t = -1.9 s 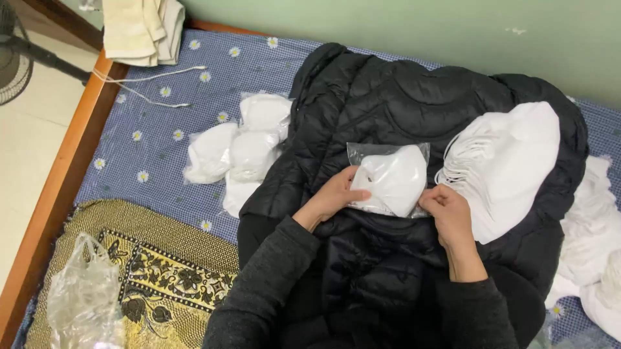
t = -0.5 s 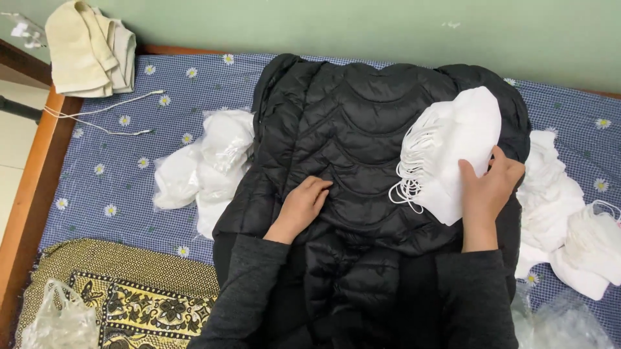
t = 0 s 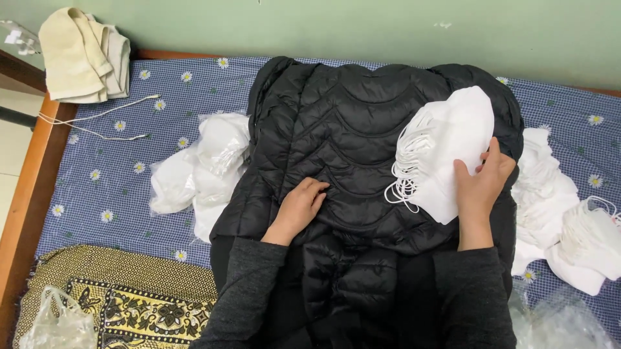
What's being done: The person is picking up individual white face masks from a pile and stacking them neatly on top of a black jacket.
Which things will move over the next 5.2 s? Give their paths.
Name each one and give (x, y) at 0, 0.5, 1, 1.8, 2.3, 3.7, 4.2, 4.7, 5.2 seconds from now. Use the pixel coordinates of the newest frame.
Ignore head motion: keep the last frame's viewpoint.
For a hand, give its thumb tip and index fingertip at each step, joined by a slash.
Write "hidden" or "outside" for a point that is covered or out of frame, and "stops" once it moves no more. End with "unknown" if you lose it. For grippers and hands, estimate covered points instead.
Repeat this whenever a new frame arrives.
white face mask: (459, 159) (458, 157) (452, 149) (354, 176) (353, 173) (357, 163) stops
left hand: (325, 195)/(328, 183) (325, 195)/(328, 183) (326, 195)/(329, 184) (316, 170)/(315, 163) (313, 169)/(311, 161) (345, 189)/(359, 159) (344, 193)/(353, 161) (346, 192)/(355, 156) (349, 193)/(356, 155)
right hand: (460, 163)/(495, 139) (459, 164)/(488, 141) (467, 160)/(473, 154) (375, 183)/(379, 162) (382, 183)/(381, 167) (461, 161)/(489, 143) (462, 162)/(489, 142) stops

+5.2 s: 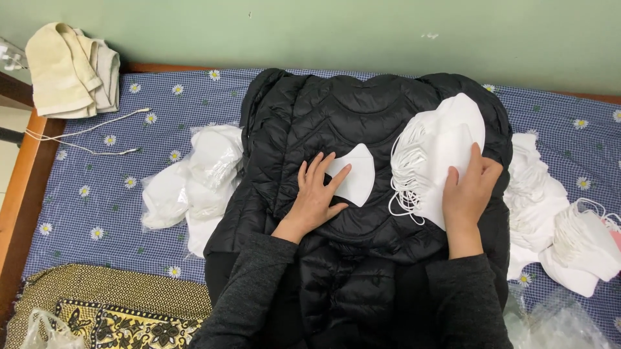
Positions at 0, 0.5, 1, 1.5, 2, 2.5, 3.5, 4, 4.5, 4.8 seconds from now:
white face mask: (451, 155) (444, 158) (449, 161) (453, 159) (443, 177) (349, 177) stops
white face mask: hidden hidden hidden hidden hidden (451, 167) (451, 167) (451, 167) (450, 161) (435, 156)
left hand: (344, 203)/(351, 165) (421, 154)/(426, 135) (428, 149)/(429, 139) (427, 149)/(426, 149) (415, 179)/(412, 174) (309, 175)/(307, 170) (309, 176)/(309, 168) (316, 174)/(310, 160) (316, 175)/(312, 162) (319, 174)/(315, 161)
right hand: (457, 170)/(477, 146) (464, 173)/(468, 157) (466, 175)/(474, 167) (465, 175)/(484, 154) (465, 175)/(474, 174) (368, 176)/(363, 169) (373, 176)/(374, 156) (458, 166)/(476, 150) (456, 167)/(473, 149) (463, 161)/(463, 160)

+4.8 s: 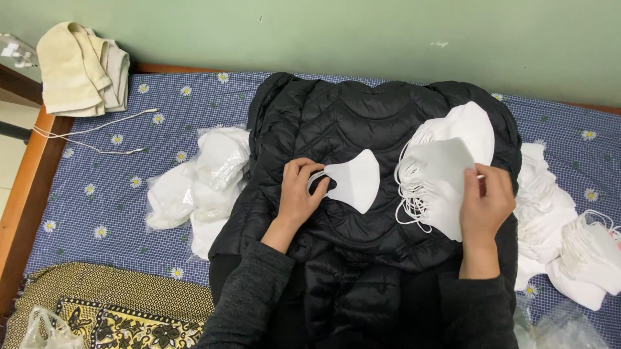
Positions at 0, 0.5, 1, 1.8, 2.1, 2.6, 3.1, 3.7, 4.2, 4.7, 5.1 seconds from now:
white face mask: (444, 165) (361, 186) (357, 182) (355, 181) (357, 182) (357, 182) (357, 182) (357, 182) (357, 182) hidden hidden
white face mask: hidden (460, 175) (460, 175) (460, 175) (460, 175) (460, 175) (460, 173) (457, 169) (451, 172) (363, 190) (355, 183)
left hand: (327, 179)/(323, 166) (332, 190)/(332, 173) (318, 176)/(318, 170) (317, 181)/(315, 169) (321, 177)/(314, 165) (320, 177)/(318, 165) (322, 179)/(321, 168) (321, 180)/(321, 171) (327, 177)/(324, 165) (330, 193)/(333, 180) (320, 177)/(320, 171)
right hand: (472, 170)/(472, 169) (388, 193)/(384, 178) (379, 189)/(374, 172) (377, 189)/(367, 173) (431, 176)/(433, 159) (454, 178)/(492, 158) (455, 177)/(482, 167) (454, 180)/(482, 168) (482, 175)/(480, 175) (391, 198)/(394, 180) (377, 184)/(377, 164)

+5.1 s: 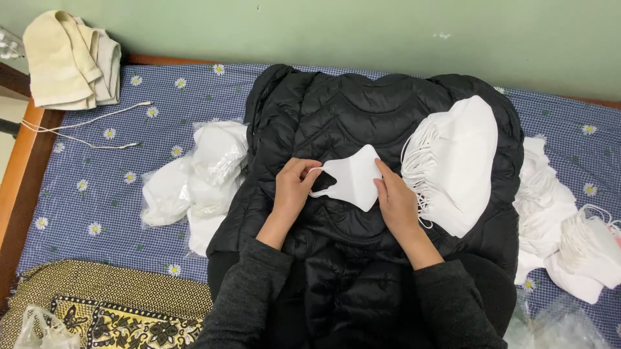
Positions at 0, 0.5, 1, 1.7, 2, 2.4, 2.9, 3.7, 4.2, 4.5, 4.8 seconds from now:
white face mask: (461, 172) (461, 172) (461, 172) (461, 170) (459, 164) (400, 187) (361, 182) (354, 178) stops
left hand: (319, 171)/(319, 165) (316, 171)/(316, 165) (320, 175)/(318, 161) (319, 171)/(320, 161) (320, 171)/(321, 161) (349, 212)/(330, 149) (326, 182)/(326, 170) (317, 176)/(316, 165) (321, 179)/(316, 163) (325, 176)/(317, 158) (324, 174)/(318, 158)
right hand: (378, 178)/(378, 158) (376, 180)/(370, 163) (394, 180)/(391, 163) (459, 176)/(488, 158) (472, 174)/(480, 170) (429, 191)/(423, 186) (386, 190)/(392, 169) (373, 186)/(373, 168) (394, 181)/(388, 162) (461, 180)/(488, 160) (454, 182)/(483, 163)

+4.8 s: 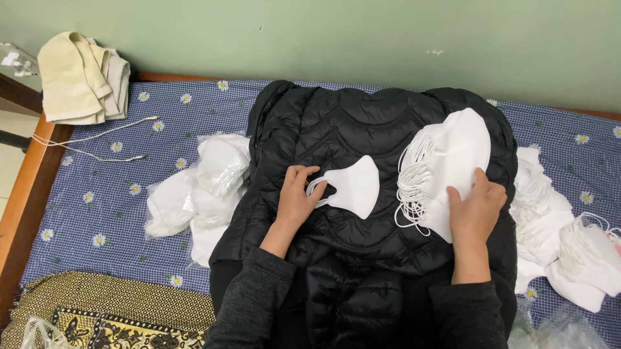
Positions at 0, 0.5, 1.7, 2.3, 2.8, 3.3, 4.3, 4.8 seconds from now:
white face mask: (457, 181) (457, 174) (368, 191) (355, 186) stops
left hand: (325, 184)/(318, 168) (325, 182)/(319, 169) (328, 187)/(329, 177) (318, 182)/(319, 175) (317, 187)/(316, 176) (321, 187)/(318, 176) (324, 185)/(320, 170) (324, 186)/(321, 171)
right hand: (452, 190)/(479, 171) (468, 186)/(475, 186) (395, 199)/(402, 177) (377, 196)/(373, 179) (376, 196)/(369, 179) (379, 196)/(370, 178) (452, 188)/(486, 168) (454, 189)/(500, 165)

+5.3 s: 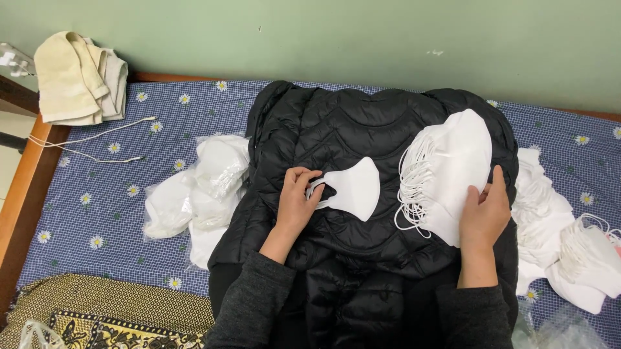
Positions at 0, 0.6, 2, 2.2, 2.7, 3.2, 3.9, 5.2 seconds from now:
white face mask: (460, 183) (460, 182) (364, 193) (355, 189) (354, 189) (356, 188) (356, 188) hidden
white face mask: hidden hidden (458, 188) (458, 188) (458, 188) (459, 186) (459, 185) (361, 192)
right hand: (475, 191)/(501, 168) (478, 189)/(497, 170) (389, 194)/(390, 180) (380, 195)/(371, 180) (379, 196)/(367, 183) (433, 184)/(434, 172) (461, 192)/(487, 175) (384, 199)/(385, 178)

